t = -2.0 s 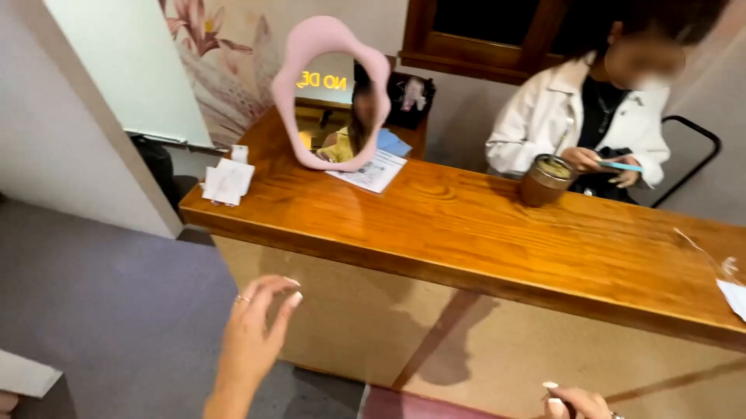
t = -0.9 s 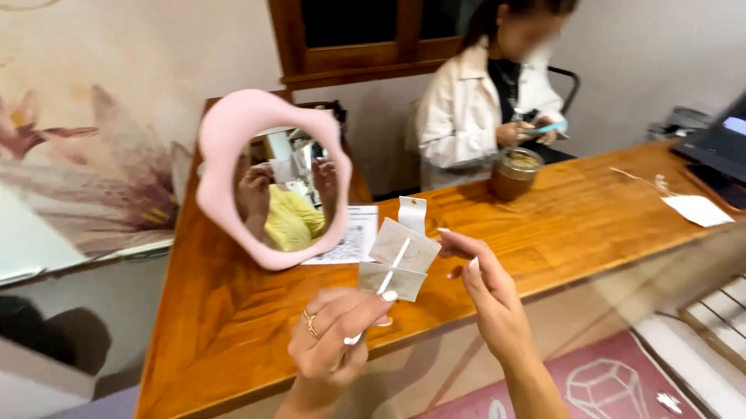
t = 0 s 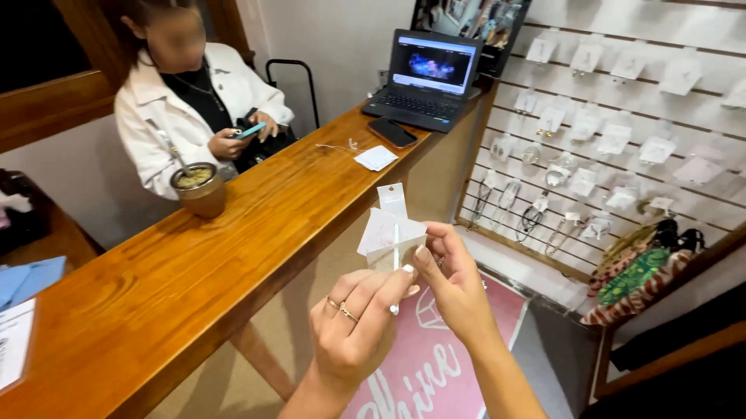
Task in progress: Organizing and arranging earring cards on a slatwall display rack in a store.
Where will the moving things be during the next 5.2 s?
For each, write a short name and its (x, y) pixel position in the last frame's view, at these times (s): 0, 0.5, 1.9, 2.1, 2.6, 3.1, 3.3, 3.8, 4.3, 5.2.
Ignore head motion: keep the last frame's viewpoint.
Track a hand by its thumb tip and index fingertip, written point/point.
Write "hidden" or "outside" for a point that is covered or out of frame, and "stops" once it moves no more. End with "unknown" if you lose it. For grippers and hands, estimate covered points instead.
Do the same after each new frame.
white display hook with a stack of earring cards: (393, 236) (528, 229) (624, 140) (658, 147) (696, 160) (669, 154) (655, 151) (626, 154) (626, 147) (620, 143)
white display hook with a few earring cards: hidden hidden (528, 100) (528, 100) (528, 100) (528, 100) (528, 100) (528, 100) (528, 99) (536, 116)
left hand: (398, 283)/(408, 274) (512, 248)/(532, 250) (613, 164)/(614, 161) (629, 166)/(639, 170) (657, 184)/(670, 186) (676, 201)/(637, 159) (646, 184)/(636, 160) (630, 174)/(614, 128) (522, 112)/(520, 102) (527, 127)/(533, 130)
right hand: (419, 250)/(411, 231) (528, 235)/(513, 240) (659, 155)/(642, 156) (684, 159)/(646, 167) (697, 165)/(669, 174) (668, 158)/(657, 168) (654, 153)/(644, 159) (652, 147)/(638, 161) (658, 139)/(641, 155) (630, 144)/(617, 152)

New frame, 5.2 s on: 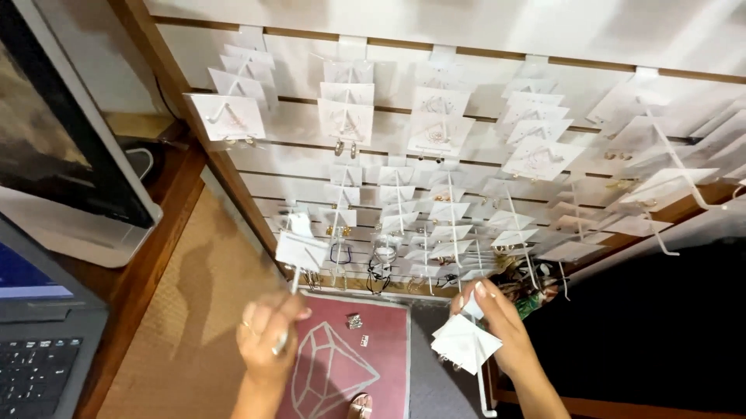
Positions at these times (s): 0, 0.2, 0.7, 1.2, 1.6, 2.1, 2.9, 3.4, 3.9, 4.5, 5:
white display hook with a stack of earring cards: (466, 343) (477, 358) (516, 372) (534, 366) (520, 357) (495, 357) (504, 367) (505, 366) (503, 363) (523, 371) (533, 379)
white display hook with a few earring cards: (301, 250) (401, 278) (492, 294) (520, 286) (514, 275) (490, 273) (505, 284) (506, 284) (504, 282) (529, 286) (540, 293)
white display hook with gold earring cards: (343, 196) (343, 196) (343, 196) (343, 196) (339, 195) (337, 191) (327, 190) (287, 186) (278, 187) stops
left hand: (286, 302)/(301, 304) (406, 338)/(394, 336) (500, 349)/(503, 347) (329, 213)/(340, 228) (333, 215)/(332, 240) (329, 211)/(332, 223) (320, 204)/(326, 231) (282, 202)/(281, 221) (270, 201)/(271, 226) (392, 227)/(415, 253) (401, 214)/(413, 218)
right hand: (477, 288)/(462, 304) (464, 300)/(451, 312) (490, 310)/(487, 317) (522, 302)/(524, 315) (514, 293)/(511, 309) (492, 288)/(487, 304) (505, 299)/(496, 318) (504, 303)/(499, 320) (502, 297)/(494, 315) (525, 303)/(518, 327) (533, 313)/(529, 331)

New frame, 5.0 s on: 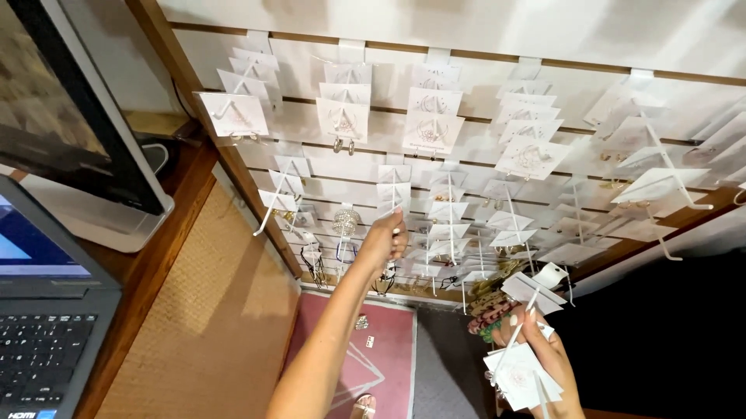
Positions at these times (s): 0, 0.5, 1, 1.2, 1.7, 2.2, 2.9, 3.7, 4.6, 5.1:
white display hook with a stack of earring cards: (522, 376) (515, 374) (508, 367) (502, 364) (497, 357) (493, 361) (496, 370) (497, 365) (456, 347) (454, 347)
white display hook with a few earring cards: (534, 292) (526, 290) (516, 287) (509, 284) (509, 281) (497, 282) (506, 289) (511, 285) (472, 267) (472, 269)
white display hook with earring cards: (393, 194) (362, 190) (334, 185) (333, 185) (334, 185) (337, 185) (344, 186) stops
left hand: (400, 212)/(413, 217) (365, 205)/(362, 225) (337, 205)/(341, 221) (339, 206)/(343, 220) (344, 204)/(358, 214) (346, 205)/(355, 207) (349, 206)/(342, 231) (291, 237)/(275, 241) (271, 206)/(278, 224) (259, 206)/(269, 224)
right hand: (526, 311)/(521, 329) (520, 308)/(517, 333) (513, 301)/(506, 327) (506, 298)/(500, 326) (503, 299)/(490, 314) (497, 299)/(486, 317) (497, 307)/(486, 320) (503, 302)/(492, 321) (464, 286)/(453, 304) (463, 287)/(453, 309)

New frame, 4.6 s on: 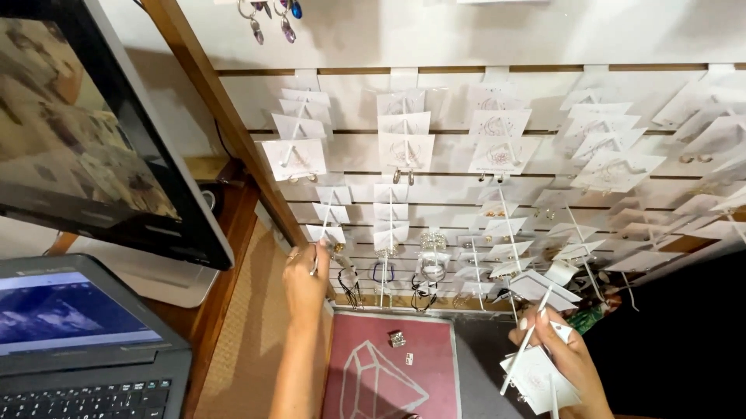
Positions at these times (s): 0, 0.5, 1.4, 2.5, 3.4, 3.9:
white display hook with a stack of earring cards: (541, 379) (540, 380) (609, 388) (656, 373) (647, 376) (695, 389)
white display hook with a few earring cards: (544, 290) (545, 293) (611, 299) (640, 292) (634, 291) (698, 299)
white display hook with earring cards: (502, 228) (502, 228) (502, 228) (502, 226) (468, 228) (469, 232)
left hand: (321, 244)/(327, 261) (308, 245)/(317, 261) (469, 305)/(479, 308) (510, 259)/(520, 277) (469, 266)/(484, 281) (518, 326)/(517, 337)
right hand: (538, 311)/(529, 332) (539, 313)/(531, 338) (605, 319)/(597, 342) (641, 316)/(624, 330) (631, 311)/(618, 332) (688, 320)/(671, 336)

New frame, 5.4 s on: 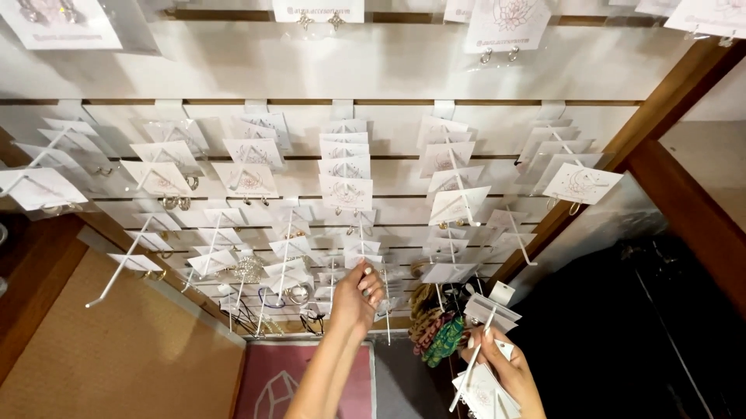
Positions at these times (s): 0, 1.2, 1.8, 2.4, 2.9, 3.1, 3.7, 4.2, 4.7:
white display hook with a stack of earring cards: (486, 393) (478, 418) (466, 395) (479, 329) (452, 340) (437, 340) (394, 343) (390, 316) (395, 383)
white display hook with a few earring cards: (492, 312) (445, 328) (424, 297) (413, 321) (404, 329) (390, 329) (352, 338) (315, 292) (345, 277)
left hand: (364, 263)/(366, 268) (438, 334)/(447, 295) (420, 290)/(426, 285) (407, 302)/(411, 308) (410, 310)/(411, 314) (395, 308)/(372, 329) (350, 318)/(345, 338) (307, 277)/(319, 271) (342, 265)/(351, 258)
right hand: (481, 329)/(473, 349) (448, 360)/(464, 385) (435, 328)/(421, 348) (500, 265)/(462, 278) (450, 269)/(392, 257) (424, 270)/(369, 253) (369, 283)/(327, 286) (396, 255)/(380, 273) (362, 315)/(350, 359)

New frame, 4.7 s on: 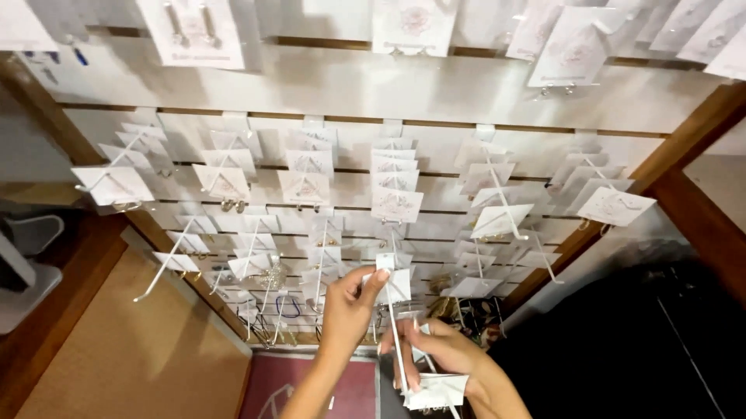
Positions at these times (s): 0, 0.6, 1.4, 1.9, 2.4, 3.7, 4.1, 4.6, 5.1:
white display hook with a stack of earring cards: (437, 390) (513, 394) hidden hidden hidden hidden hidden hidden hidden
white display hook with a few earring cards: (388, 285) (475, 315) (564, 326) (543, 317) (515, 308) (533, 314) (538, 316) (538, 315) (527, 311)
white display hook with earring cards: (476, 268) (476, 268) (476, 260) (478, 272) (484, 273) (464, 273) (456, 274) (458, 274) (446, 267)
left hand: (387, 273)/(391, 268) (447, 307)/(444, 289) (477, 246)/(475, 255) (469, 247)/(473, 253) (468, 248)/(479, 255) (443, 244)/(448, 248) (441, 242)/(447, 249) (440, 244)/(445, 251) (384, 229)/(373, 236)
right hand: (405, 322)/(391, 365) (480, 340)/(480, 369) (569, 352)/(570, 376) (550, 340)/(549, 359) (522, 330)/(529, 330) (539, 340)/(540, 360) (544, 339)/(544, 359) (544, 339)/(542, 359) (536, 339)/(535, 357)

